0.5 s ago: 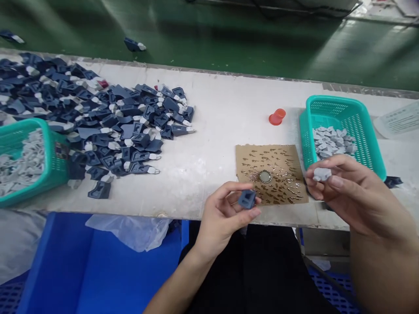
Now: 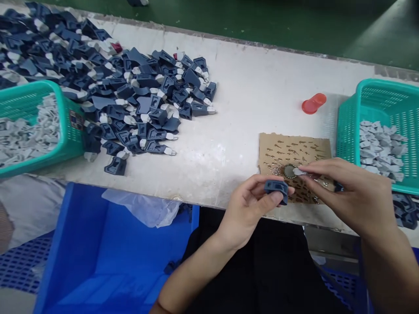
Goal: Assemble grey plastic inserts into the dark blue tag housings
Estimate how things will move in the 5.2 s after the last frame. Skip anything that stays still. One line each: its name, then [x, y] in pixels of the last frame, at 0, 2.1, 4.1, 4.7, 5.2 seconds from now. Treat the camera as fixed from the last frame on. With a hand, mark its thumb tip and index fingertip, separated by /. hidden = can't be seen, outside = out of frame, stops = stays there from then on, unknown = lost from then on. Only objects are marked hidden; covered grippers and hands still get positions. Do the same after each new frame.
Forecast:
dark blue tag housing: [276, 190] [286, 187] [193, 13] stops
grey plastic insert: [301, 172] [297, 198] [203, 11] stops
grey plastic insert: hidden hidden [367, 172] [298, 171] [309, 177]
left hand: [287, 194]/[285, 185] [305, 207]/[294, 187] unknown
right hand: [306, 179]/[299, 171] [306, 202]/[312, 187] [413, 178]/[409, 161] [309, 174]/[300, 176] [311, 178]/[308, 179]

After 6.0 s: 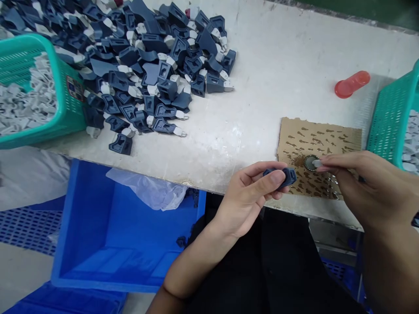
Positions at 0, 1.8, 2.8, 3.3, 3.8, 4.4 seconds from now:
dark blue tag housing: [280, 177] [298, 185] outside stops
grey plastic insert: [318, 163] hidden outside stops
dark blue tag housing: hidden hidden hidden hidden [163, 224] [325, 190]
grey plastic insert: hidden hidden hidden hidden outside [417, 187]
left hand: [287, 172]/[288, 169] [317, 202]/[311, 181] unknown

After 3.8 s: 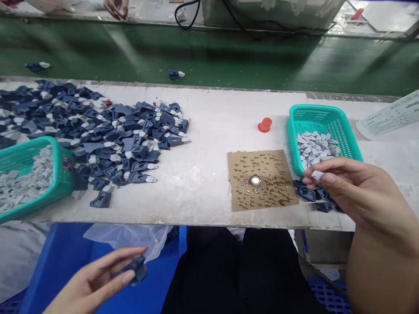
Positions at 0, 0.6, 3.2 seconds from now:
dark blue tag housing: [136, 270] [234, 203] [231, 211]
grey plastic insert: [318, 175] [295, 188] [246, 210]
left hand: [138, 272]/[142, 252] [235, 204]/[242, 193] [237, 227]/[227, 207]
right hand: [315, 177]/[315, 171] [292, 189]/[289, 184] [251, 218]/[243, 214]

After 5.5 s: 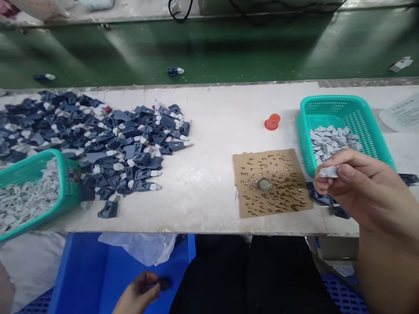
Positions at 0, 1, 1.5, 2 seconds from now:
dark blue tag housing: [164, 283] [220, 211] [235, 213] [236, 219]
grey plastic insert: [328, 172] [266, 186] [261, 200] [255, 220]
left hand: [170, 277]/[162, 283] [227, 214]/[230, 208] [234, 213]/[244, 211] [250, 233]/[242, 216]
right hand: [331, 168]/[322, 168] [276, 186]/[264, 187] unknown

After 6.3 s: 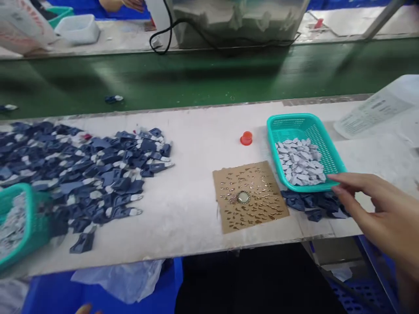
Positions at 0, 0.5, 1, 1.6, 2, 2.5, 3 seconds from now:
dark blue tag housing: hidden [228, 234] [217, 228] [217, 231] [210, 233] [204, 233] [208, 235]
grey plastic insert: hidden hidden [296, 190] [258, 212] [254, 201] [242, 202] [233, 231]
right hand: [342, 187]/[334, 176] [292, 182]/[289, 175] [296, 192]/[295, 188] [256, 212]/[255, 210] [260, 201]/[257, 199] [258, 201]/[240, 201] [245, 230]/[238, 228]

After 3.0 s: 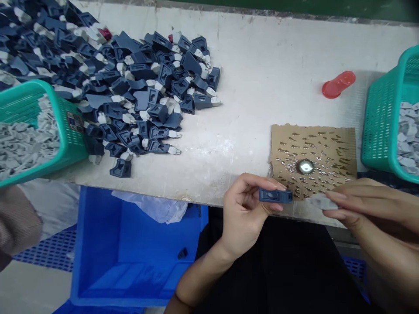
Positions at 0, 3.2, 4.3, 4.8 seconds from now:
dark blue tag housing: [276, 196] outside outside hidden
dark blue tag housing: hidden [195, 241] [283, 191] [292, 199]
grey plastic insert: hidden outside [314, 169] [315, 184]
left hand: [288, 204]/[276, 192] [204, 255]/[191, 220] [300, 202]/[282, 183] [307, 210]/[296, 187]
right hand: [333, 204]/[331, 201] outside [317, 173]/[319, 172] unknown

